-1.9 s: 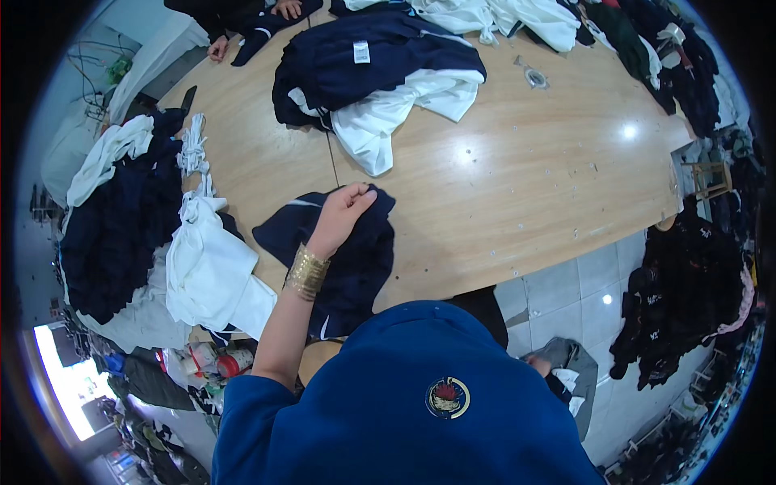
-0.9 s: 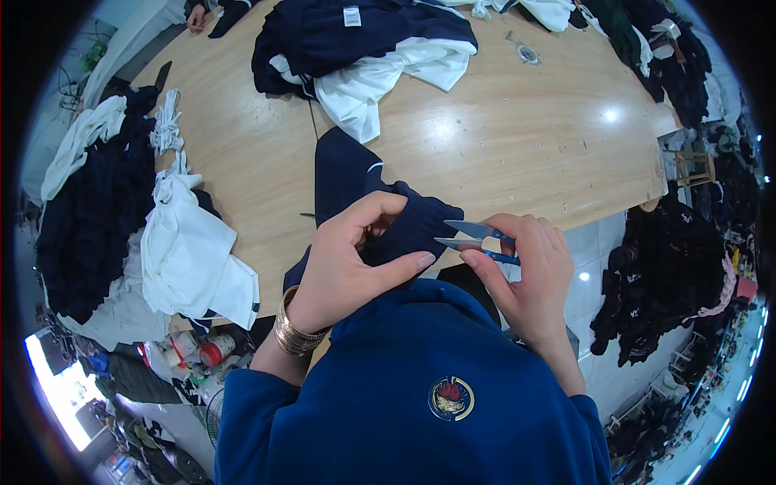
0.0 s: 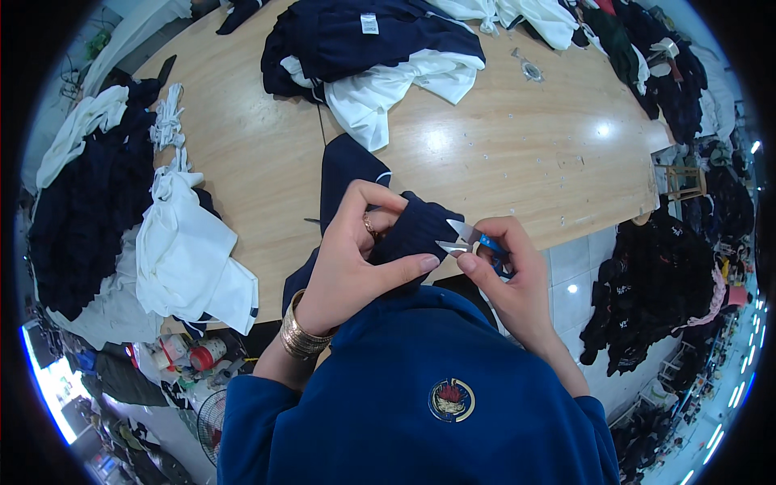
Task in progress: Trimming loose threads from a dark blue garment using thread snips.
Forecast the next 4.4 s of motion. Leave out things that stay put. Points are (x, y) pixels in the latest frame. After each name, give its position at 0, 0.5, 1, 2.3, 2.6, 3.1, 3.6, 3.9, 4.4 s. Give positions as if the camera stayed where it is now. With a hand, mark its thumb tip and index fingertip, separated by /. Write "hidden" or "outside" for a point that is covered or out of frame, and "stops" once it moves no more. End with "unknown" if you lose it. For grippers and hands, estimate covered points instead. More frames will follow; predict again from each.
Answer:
dark blue drawstring shorts: (383, 224) (371, 212) (372, 222) (370, 225) (371, 225) (373, 225) (386, 239) (416, 236) (420, 239)
blue-handled thread snips: (475, 245) (480, 247) (473, 254) (470, 268) (469, 269) (469, 269) (482, 247) (556, 219) (546, 224)
left hand: (433, 258)/(418, 211) (426, 258)/(428, 234) (412, 245)/(409, 236) (423, 257)/(419, 249) (423, 255)/(419, 250) (429, 258)/(425, 253) (421, 220)/(431, 205) (411, 266)/(409, 240) (404, 264)/(409, 245)
right hand: (459, 257)/(474, 239) (461, 264)/(489, 236) (461, 266)/(484, 246) (459, 283)/(480, 261) (458, 282)/(480, 260) (459, 283)/(480, 263) (453, 263)/(456, 250) (507, 216)/(511, 216) (511, 221)/(517, 223)

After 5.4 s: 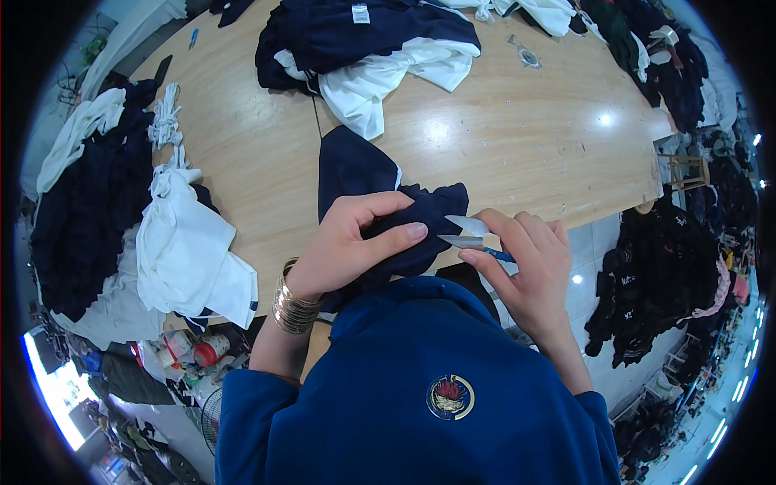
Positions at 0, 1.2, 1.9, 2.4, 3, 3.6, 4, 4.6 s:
dark blue drawstring shorts: (388, 218) (386, 223) (385, 223) (383, 224) (426, 227) (425, 229) (422, 223) (402, 223)
blue-handled thread snips: (480, 239) (477, 250) (473, 252) (504, 236) (586, 191) (569, 192) (558, 213) (521, 237)
left hand: (422, 232)/(428, 223) (419, 235)/(423, 231) (418, 236)/(420, 237) (414, 239)/(421, 235) (394, 254)/(404, 237) (387, 260)/(410, 218) (462, 264)/(463, 214) (458, 255)/(461, 232)
right hand: (465, 255)/(486, 221) (467, 261)/(487, 244) (464, 263)/(483, 243) (488, 245)/(504, 231) (546, 190)/(545, 191) (543, 184)/(528, 188) (521, 206)/(515, 207) (498, 247)/(522, 222)

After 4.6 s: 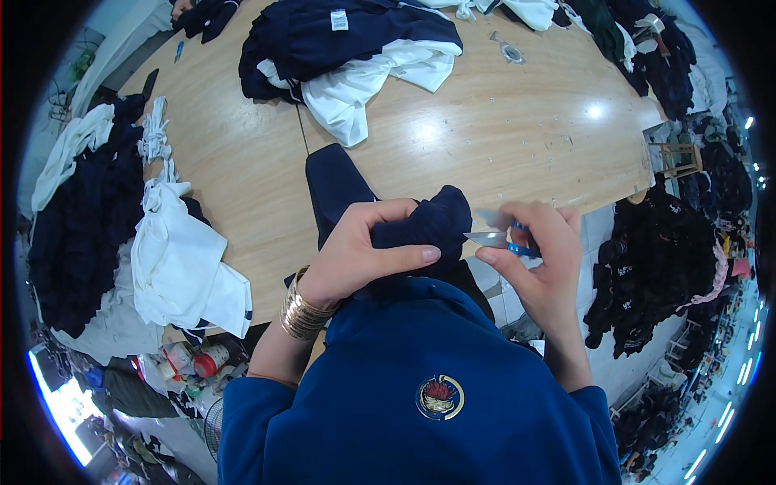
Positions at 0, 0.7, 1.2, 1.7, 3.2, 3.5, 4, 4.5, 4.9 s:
blue-handled thread snips: (504, 236) (484, 239) (514, 244) (561, 226) (475, 242) (486, 241) (472, 252) stops
left hand: (440, 257)/(443, 234) (440, 247)/(419, 237) (434, 250)/(415, 236) (427, 248)/(413, 231) (423, 226)/(401, 208) (418, 227)/(403, 194) (418, 230)/(406, 186) (419, 232)/(406, 187) (420, 225)/(406, 188)
right hand: (480, 248)/(504, 221) (472, 251)/(496, 229) (470, 255)/(490, 226) (511, 214)/(513, 211) (458, 262)/(476, 227) (464, 259)/(481, 229) (459, 262)/(479, 247) (458, 263)/(481, 248) (456, 257)/(480, 241)

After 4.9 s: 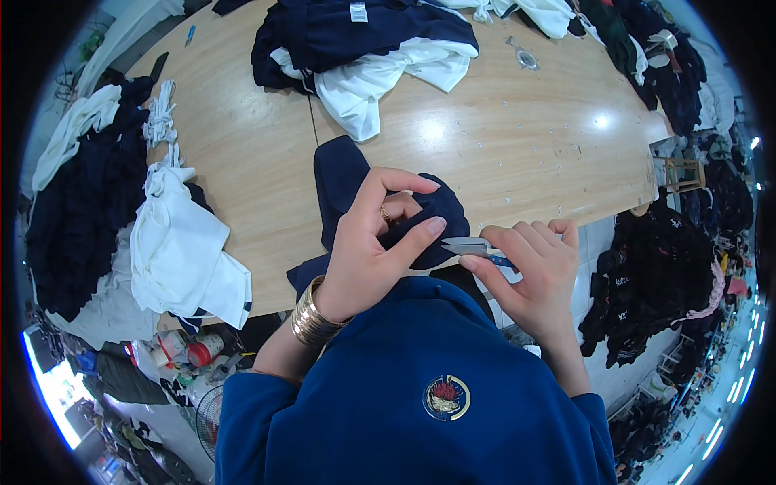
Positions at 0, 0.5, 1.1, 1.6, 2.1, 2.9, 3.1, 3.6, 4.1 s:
dark blue drawstring shorts: (388, 235) (387, 236) (387, 236) (386, 235) (384, 235) (392, 239) (393, 239) (399, 248) (372, 231)
blue-handled thread snips: (481, 251) (486, 247) (484, 245) (486, 250) (491, 244) (523, 243) (522, 246) (488, 265) (442, 255)
left hand: (436, 226)/(423, 187) (431, 220)/(421, 188) (428, 224)/(420, 190) (426, 225)/(417, 188) (425, 225)/(416, 189) (435, 265)/(420, 169) (435, 265)/(418, 164) (421, 295)/(442, 213) (376, 215)/(377, 191)
right hand: (469, 259)/(493, 244) (471, 256)/(492, 242) (468, 255)/(485, 242) (474, 258)/(496, 244) (476, 254)/(498, 240) (490, 245)/(498, 221) (494, 245)/(501, 221) (463, 291)/(456, 264) (418, 271)/(413, 239)

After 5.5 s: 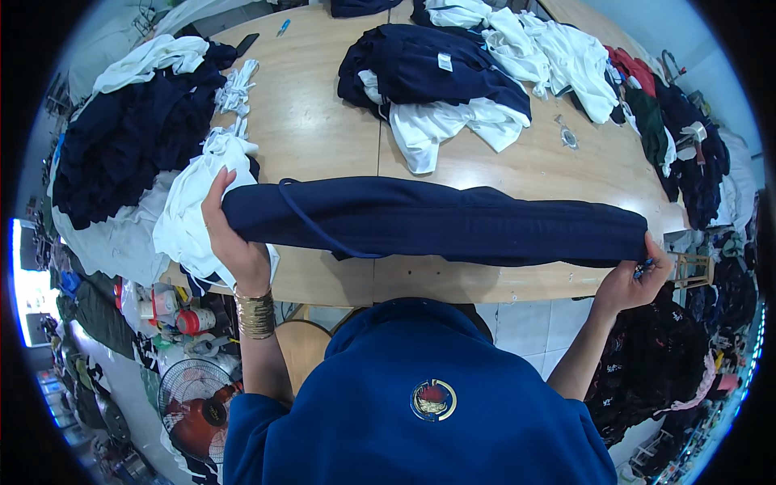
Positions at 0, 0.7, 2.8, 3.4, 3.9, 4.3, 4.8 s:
dark blue drawstring shorts: (430, 223) (430, 230) (438, 218) (424, 242) (421, 250) (429, 241) (428, 241)
blue-handled thread snips: (644, 267) (636, 213) (673, 204) (598, 211) (542, 218) (590, 202) (595, 201)
left hand: (258, 197)/(222, 169) (266, 183)/(256, 152) (263, 180)/(278, 158) (353, 214)/(382, 199) (360, 225)/(381, 213) (317, 222)/(349, 212) (320, 220)/(352, 214)
right hand: (636, 250)/(648, 234) (624, 211)/(625, 191) (655, 217)/(654, 202) (574, 219)/(570, 195) (507, 242)/(507, 235) (564, 192)/(564, 225) (571, 185)/(568, 217)

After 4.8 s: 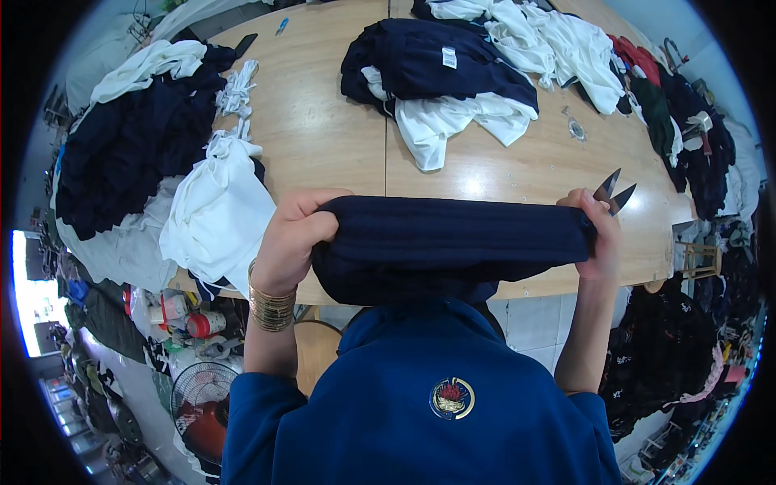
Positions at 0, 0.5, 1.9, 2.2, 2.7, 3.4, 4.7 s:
dark blue drawstring shorts: (443, 245) (445, 245) (434, 234) (437, 234) (409, 229) (411, 232) (416, 230)
blue-handled thread snips: (609, 200) (576, 204) (570, 184) (576, 181) (485, 224) (475, 227) (482, 230)
left hand: (332, 227)/(364, 219) (341, 217)/(369, 204) (369, 210)/(389, 205) (405, 228)/(416, 213) (411, 229)/(420, 217) (413, 232)/(421, 222) (414, 227)/(425, 213)
right hand: (585, 184)/(582, 216) (556, 195)/(548, 213) (545, 180)/(530, 197) (549, 174)/(535, 184) (473, 241)/(483, 198) (467, 242)/(477, 203) (472, 240)/(486, 220)

